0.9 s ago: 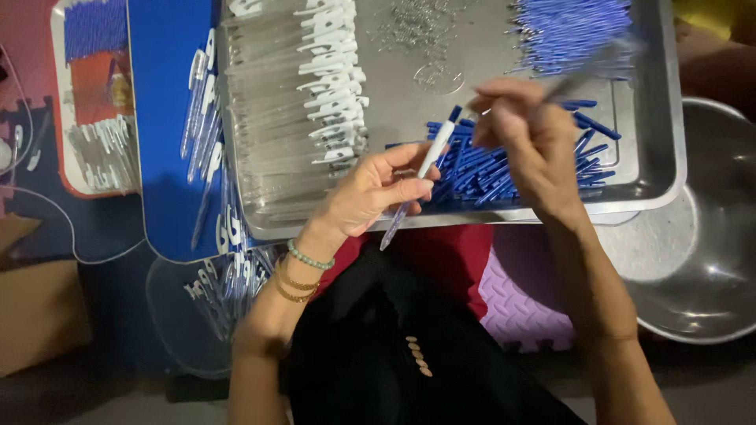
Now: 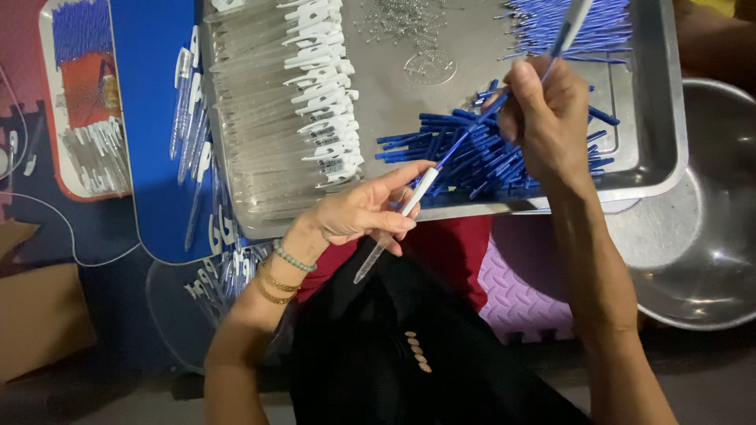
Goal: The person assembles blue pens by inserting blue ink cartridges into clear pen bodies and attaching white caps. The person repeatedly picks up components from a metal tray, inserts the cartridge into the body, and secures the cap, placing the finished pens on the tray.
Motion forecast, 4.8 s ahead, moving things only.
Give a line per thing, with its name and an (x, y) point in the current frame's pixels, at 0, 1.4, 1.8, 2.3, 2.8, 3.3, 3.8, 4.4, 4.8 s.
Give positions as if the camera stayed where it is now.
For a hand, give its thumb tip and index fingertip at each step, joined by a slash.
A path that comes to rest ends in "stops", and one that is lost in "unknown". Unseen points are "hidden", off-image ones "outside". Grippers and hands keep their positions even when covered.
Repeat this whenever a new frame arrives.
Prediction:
clear pen barrel with white clip: (397, 224) (397, 210) (374, 134) (359, 53) outside outside outside stops
assembled clear pen with white clip and blue button: (565, 41) (634, 19) (667, 17) (640, 26) (625, 80) (589, 103) (583, 103) (588, 101) (593, 102)
thin blue ink cartridge: (452, 150) (537, 67) (561, 62) (561, 62) (561, 62) (561, 62) (561, 62) hidden hidden
dark blue pen plunger tube: (491, 110) (558, 87) (558, 87) (558, 87) (558, 87) (558, 87) (558, 87) hidden hidden
left hand: (409, 228)/(433, 164) (411, 214)/(438, 155) (399, 123)/(411, 87) (394, 45)/(382, 55) outside outside (225, 15)/outside (191, 10)/outside (186, 43)/(192, 12)
right hand: (519, 64)/(514, 89) (599, 28)/(586, 47) (642, 6)/(632, 13) (604, 46)/(615, 20) (603, 88)/(599, 76) (574, 104)/(573, 97) (569, 108)/(564, 103) stops

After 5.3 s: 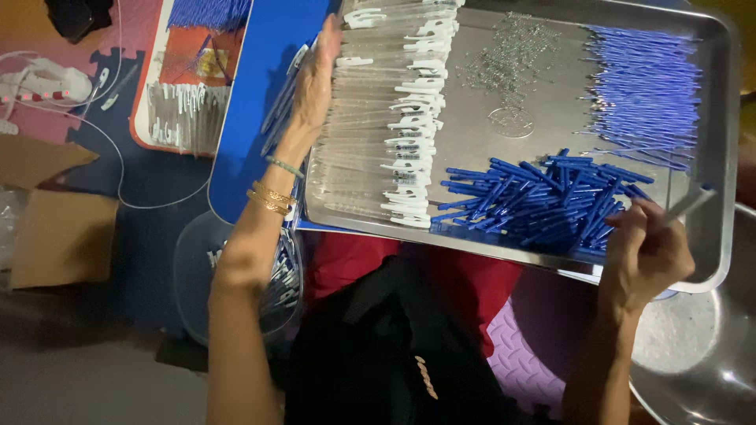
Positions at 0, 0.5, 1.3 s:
assembled clear pen with white clip and blue button: (673, 215) (644, 240) (632, 243)
clear pen with white clip and blue ink: hidden (282, 104) (277, 83)
left hand: (318, 45)/(329, 14) (293, 100)/(281, 83) (278, 99)/(277, 87)
right hand: (638, 209)/(632, 200) (598, 238)/(596, 230) (592, 248)/(582, 236)

